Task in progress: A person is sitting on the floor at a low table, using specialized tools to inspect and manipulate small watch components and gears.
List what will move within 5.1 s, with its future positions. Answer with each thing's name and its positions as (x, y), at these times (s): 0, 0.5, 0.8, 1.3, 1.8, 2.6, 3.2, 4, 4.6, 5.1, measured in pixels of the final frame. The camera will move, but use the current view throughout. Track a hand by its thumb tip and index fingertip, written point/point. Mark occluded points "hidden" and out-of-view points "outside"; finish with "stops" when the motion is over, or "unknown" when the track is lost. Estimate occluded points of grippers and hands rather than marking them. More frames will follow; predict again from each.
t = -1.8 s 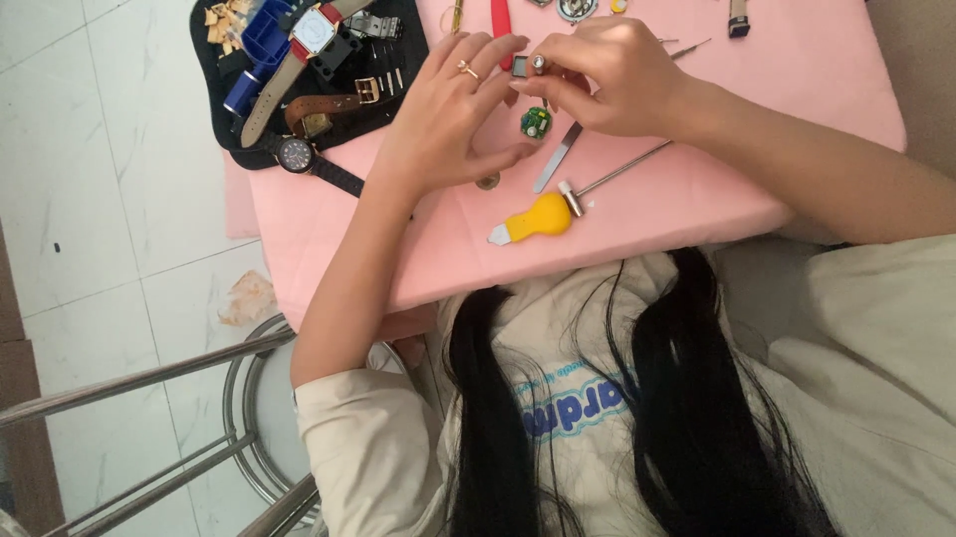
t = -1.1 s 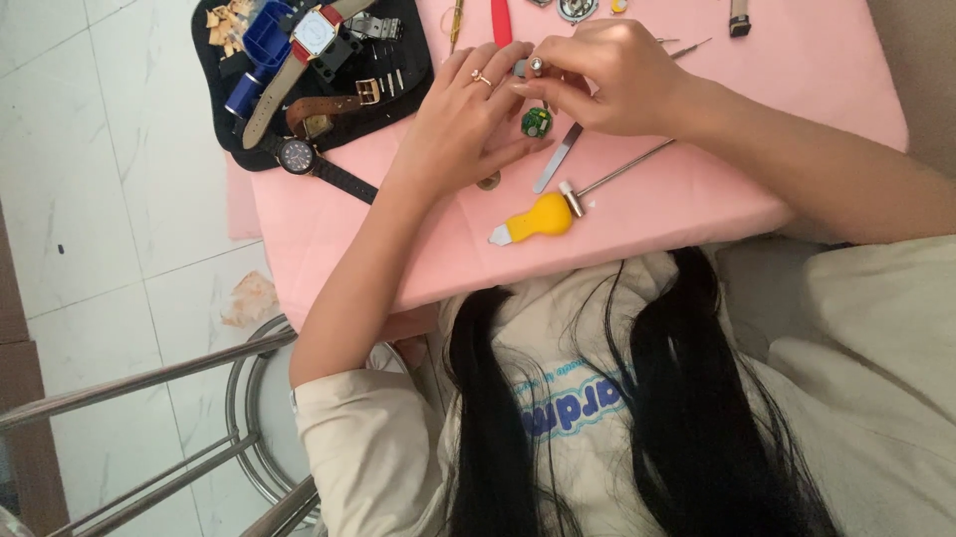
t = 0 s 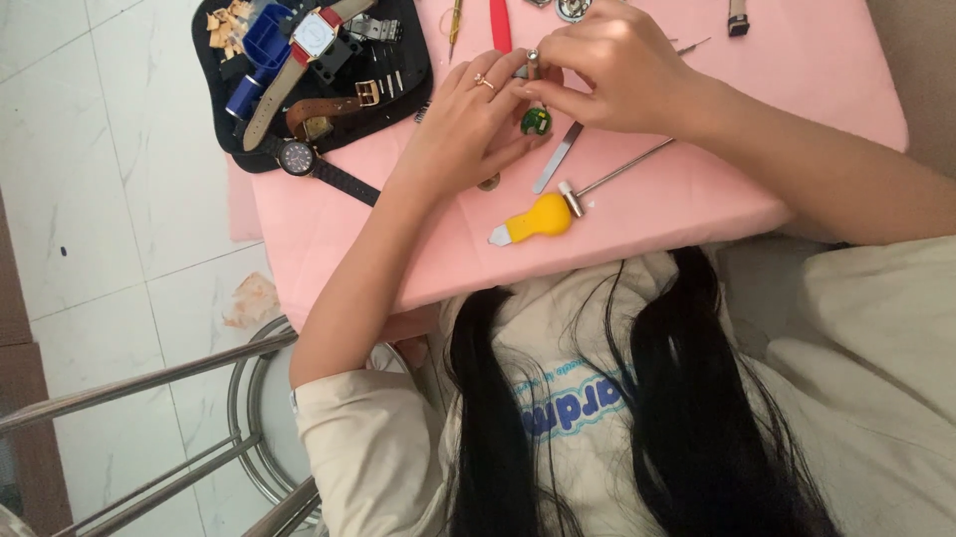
dark steel precision screwdriver: (535, 76) (538, 80) (535, 85) (538, 82) (547, 76) (551, 71) stops
left hand: (533, 137)/(530, 80) (529, 142)/(531, 79) (529, 138)/(532, 79) (533, 140)/(524, 96) (532, 138)/(518, 108) (533, 139)/(520, 105) (533, 136)/(521, 101) (534, 139)/(518, 111) (533, 138)/(526, 95) (533, 141)/(524, 101)
right hand: (531, 81)/(556, 79) (541, 90)/(557, 87) (540, 96)/(557, 94) (535, 95)/(561, 84) (551, 95)/(567, 88) (535, 107)/(556, 88) (541, 92)/(581, 86) (555, 94)/(567, 86) (535, 91)/(569, 87) (538, 97)/(561, 89)

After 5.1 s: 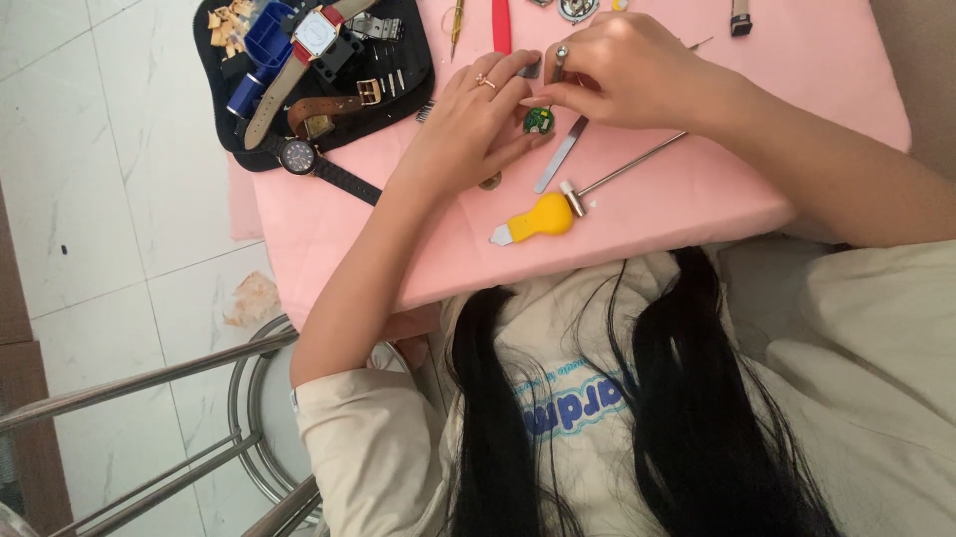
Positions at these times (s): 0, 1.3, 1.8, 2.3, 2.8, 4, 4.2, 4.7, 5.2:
right hand: (540, 95)/(564, 87) (535, 91)/(561, 78) (550, 92)/(561, 85) (556, 98)/(565, 89) (540, 95)/(565, 88) (556, 96)/(574, 88) (560, 94)/(578, 90) (567, 100)/(567, 97) (543, 83)/(562, 71)

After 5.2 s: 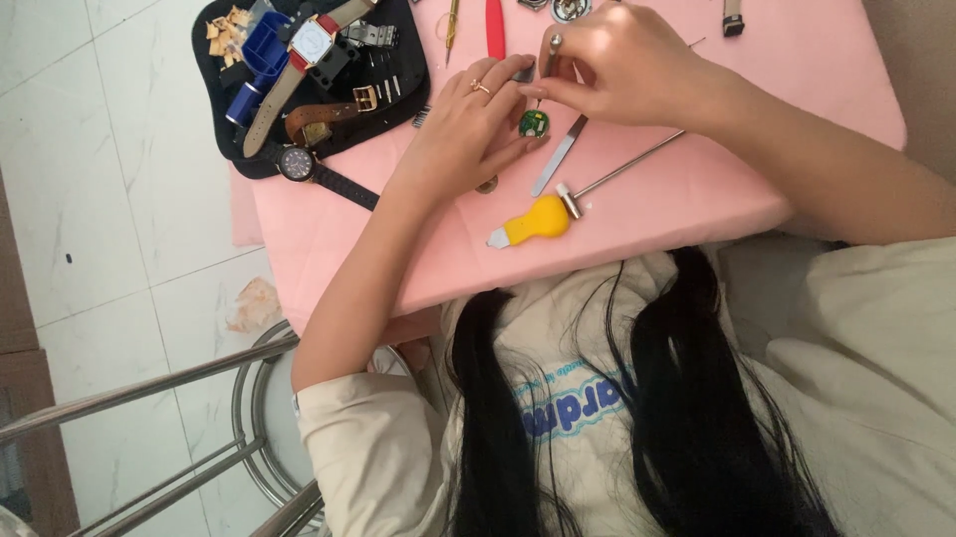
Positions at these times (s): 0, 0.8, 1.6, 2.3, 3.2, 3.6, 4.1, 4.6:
left hand: (535, 139)/(532, 86) (529, 141)/(524, 97) (532, 141)/(522, 100) (527, 142)/(517, 108) (532, 141)/(522, 101) (534, 140)/(513, 113) (527, 145)/(522, 82) (517, 146)/(522, 104)
right hand: (538, 84)/(557, 73) (536, 88)/(571, 81) (537, 89)/(572, 81) (544, 93)/(553, 82) (546, 93)/(565, 78) (566, 93)/(555, 86) (538, 71)/(543, 59) (541, 52)/(542, 43)

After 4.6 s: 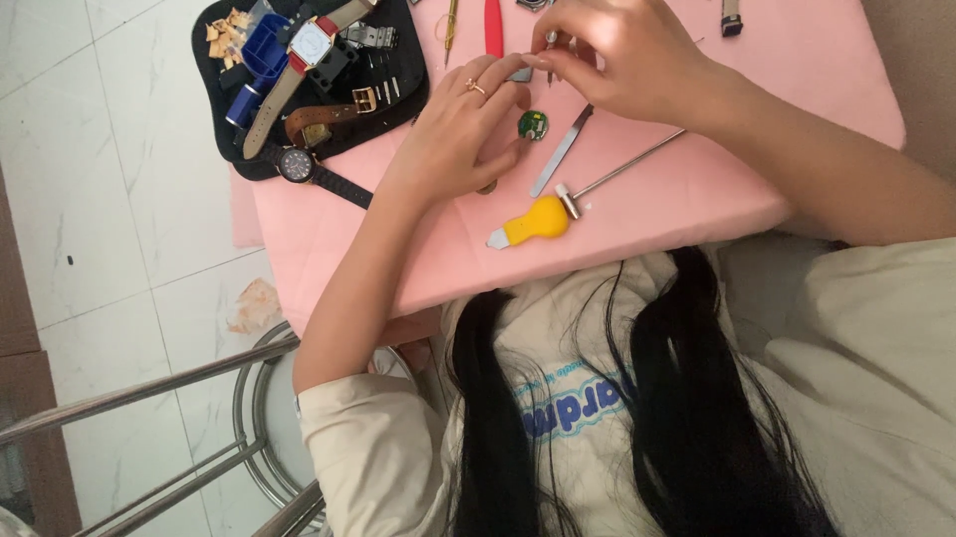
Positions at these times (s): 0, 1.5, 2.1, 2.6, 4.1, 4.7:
dark steel precision screwdriver: (551, 55) (539, 88) (540, 88) (540, 87) (565, 77) (582, 78)
right hand: (540, 53)/(541, 43) (540, 80)/(513, 69) (547, 84)/(504, 67) (537, 83)/(506, 65) (560, 70)/(563, 71) (590, 69)/(583, 50)

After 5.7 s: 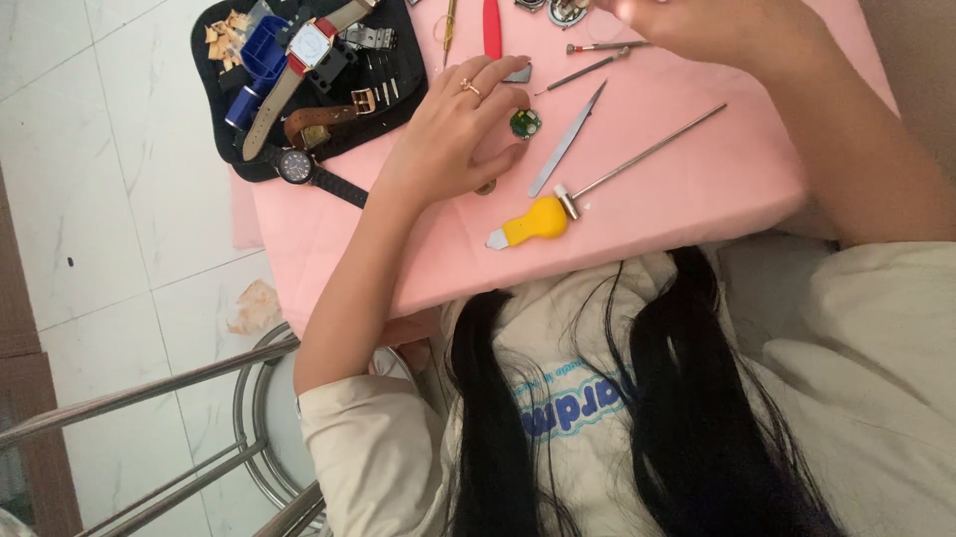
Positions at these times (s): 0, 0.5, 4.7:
right hand: (617, 8)/(604, 0) (548, 92)/(533, 62) unknown

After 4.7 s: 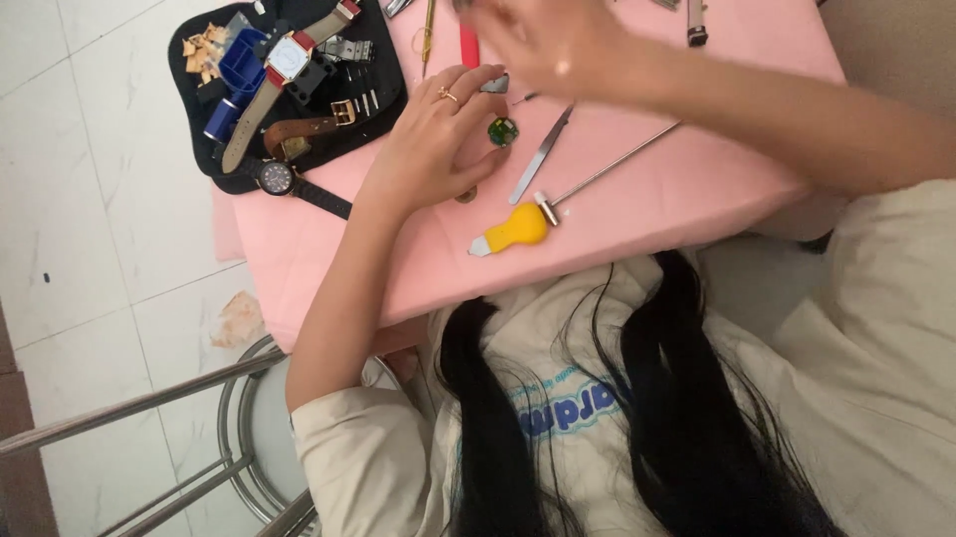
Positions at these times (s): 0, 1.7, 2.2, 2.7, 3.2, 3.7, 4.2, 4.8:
brass-toned precision screwdriver: hidden hidden hidden hidden (536, 75) (518, 83) stops
left hand: (493, 156)/(499, 113) (495, 155)/(500, 116) (497, 153)/(501, 115) (492, 154)/(496, 107) (496, 151)/(501, 111) (495, 151)/(504, 94) (498, 149)/(505, 92) (493, 145)/(498, 97)

